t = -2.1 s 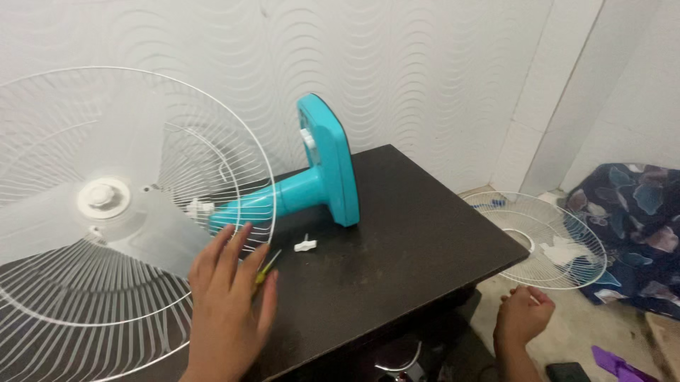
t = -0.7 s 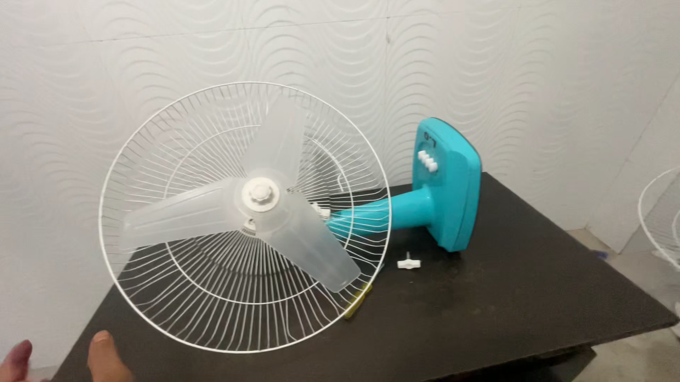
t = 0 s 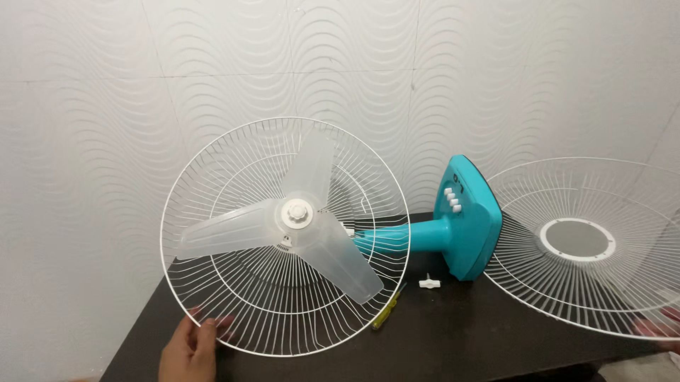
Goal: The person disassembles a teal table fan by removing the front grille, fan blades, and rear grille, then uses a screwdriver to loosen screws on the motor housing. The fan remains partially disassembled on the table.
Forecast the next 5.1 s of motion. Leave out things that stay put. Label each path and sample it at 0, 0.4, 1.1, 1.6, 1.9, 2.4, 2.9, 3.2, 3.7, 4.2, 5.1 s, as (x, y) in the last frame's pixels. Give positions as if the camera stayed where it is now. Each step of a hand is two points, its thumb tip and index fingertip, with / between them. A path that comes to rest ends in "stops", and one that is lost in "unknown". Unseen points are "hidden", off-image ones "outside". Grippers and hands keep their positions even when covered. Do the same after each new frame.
white wire front grille: (577, 242) (561, 235) (530, 231) stops
translucent three-blade fan rotor: (299, 223) (299, 223) (299, 223) (268, 214) (277, 210) (281, 218) (288, 216) (292, 207) stops
round white blade cap: (297, 213) (297, 213) (297, 213) (297, 213) (278, 204) (278, 216) (284, 212) (284, 203) stops
left hand: (205, 318)/(197, 311) (189, 319)/(180, 308) (205, 305)/(150, 292) (244, 246)/(227, 251) (257, 243)/(274, 268) (267, 243)/(281, 238) (269, 249)/(268, 257) (298, 213)/(272, 196) (302, 207)/(279, 197) (300, 210)/(287, 194) (297, 209)/(281, 195)
right hand: (643, 306)/(662, 292) (636, 300)/(650, 285) (550, 262)/(565, 255) (264, 200)/(287, 181) (259, 208)/(286, 201) (264, 220)/(287, 215) (274, 257)/(314, 213) (276, 271)/(327, 212) (281, 277)/(324, 217) (297, 281)/(326, 215) (306, 276)/(325, 210)

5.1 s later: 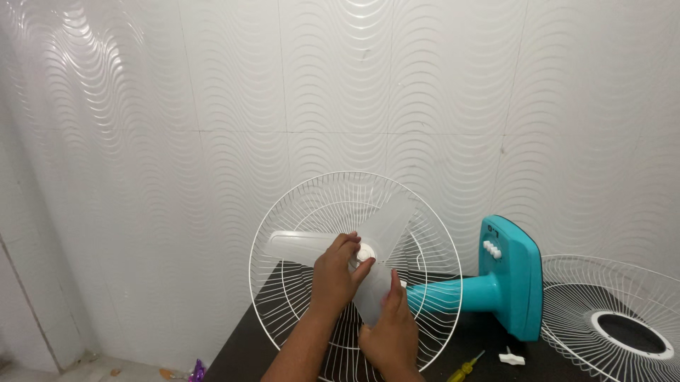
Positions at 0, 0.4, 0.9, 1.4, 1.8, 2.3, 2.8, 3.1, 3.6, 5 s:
left hand: (372, 261)/(360, 247) (365, 266)/(365, 243) (362, 267)/(358, 244) (362, 265)/(355, 249) (363, 267)/(357, 246) (351, 261)/(353, 242) (373, 267)/(358, 241) (376, 266)/(356, 233) (370, 264)/(352, 247) (365, 271)/(351, 246)

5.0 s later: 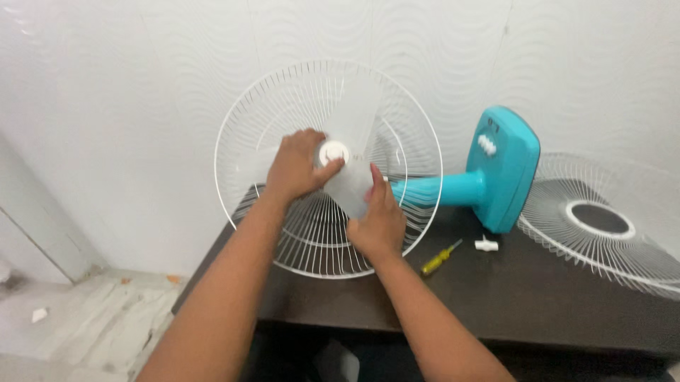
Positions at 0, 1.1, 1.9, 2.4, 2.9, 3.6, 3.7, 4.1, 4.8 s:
left hand: (341, 167)/(326, 143) (325, 142)/(326, 141) (345, 160)/(325, 146) (335, 164)/(325, 141) (339, 148)/(324, 144) (326, 156)/(321, 142) (328, 151)/(321, 143) (341, 159)/(323, 146) (337, 150)/(322, 147)

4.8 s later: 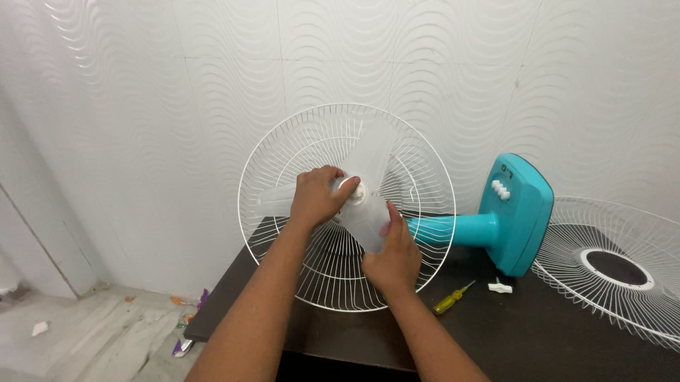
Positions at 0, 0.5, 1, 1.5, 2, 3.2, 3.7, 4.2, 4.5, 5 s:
translucent three-blade fan rotor: (357, 197) (357, 199) (355, 197) (357, 200) (356, 200) (367, 194) (372, 196) (363, 192) stops
round white blade cap: (353, 190) (352, 193) (352, 190) (352, 191) (351, 191) (365, 183) (373, 190) (371, 219) (365, 226) (373, 229)
left hand: (357, 184)/(342, 180) (351, 199)/(344, 177) (345, 184)/(342, 174) (355, 178)/(340, 180) (358, 197)/(341, 179) (358, 198)/(366, 178) (366, 197)/(380, 181) (368, 229)/(368, 208) (366, 231)/(353, 212) (363, 238)/(353, 225)
right hand: (374, 256)/(393, 204) (376, 260)/(393, 205) (374, 256)/(392, 203) (373, 256)/(391, 204) (375, 256)/(392, 200) (375, 253)/(401, 205) (372, 256)/(404, 209) (358, 240)/(404, 204) (374, 244)/(383, 218) (371, 240)/(377, 229)

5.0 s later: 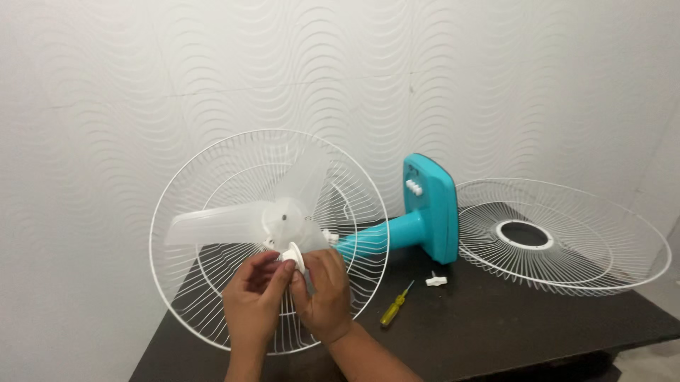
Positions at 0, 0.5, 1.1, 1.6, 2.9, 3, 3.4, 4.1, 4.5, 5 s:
translucent three-blade fan rotor: (285, 220) (285, 220) (285, 220) (281, 216) (279, 220) (277, 221) (276, 222) (279, 220) (314, 216) (294, 216)
round white blade cap: (292, 258) (498, 212) (501, 240) (503, 259) stops
left hand: (289, 267)/(277, 256) (120, 266)/(132, 272) (153, 267)/(164, 257) (174, 273)/(184, 263) (163, 286)/(157, 261) (164, 285)/(157, 261) (163, 285)/(150, 258) (163, 281)/(152, 258) (165, 283)/(152, 261) (168, 285)/(155, 263)
right hand: (292, 270)/(297, 256) (499, 220)/(510, 216) (465, 218)/(478, 219) (327, 261)/(332, 251) (317, 299)/(317, 274) (314, 298)/(312, 272) (303, 306)/(313, 306) (316, 291)/(314, 273) (330, 277)/(329, 256) (330, 273)/(323, 266)

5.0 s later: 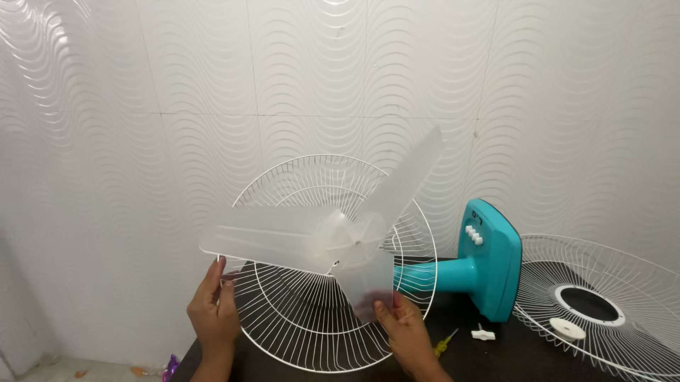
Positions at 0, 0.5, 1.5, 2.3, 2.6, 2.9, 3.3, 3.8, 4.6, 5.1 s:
translucent three-blade fan rotor: (353, 240) (614, 224) (523, 308) stops
teal table fan with rear grille: (407, 278) (398, 284) (393, 284) (395, 282) (403, 283) (404, 282) (403, 288) (391, 289) stops
left hand: (225, 284)/(218, 260) (212, 270)/(206, 256) (232, 290)/(225, 261) (227, 304)/(222, 262) (227, 304)/(220, 261) (226, 302)/(221, 259) (224, 304)/(221, 260) (223, 301)/(220, 259) (216, 294)/(210, 258) (318, 261)/(312, 235)
right hand: (375, 302)/(368, 294) (504, 320)/(497, 304) (555, 307)/(565, 318) (320, 268)/(324, 240) (329, 276)/(316, 246) (327, 275)/(314, 245) (330, 270)/(316, 259) (315, 266)/(333, 241) (317, 264)/(333, 243) (324, 264)/(336, 244)

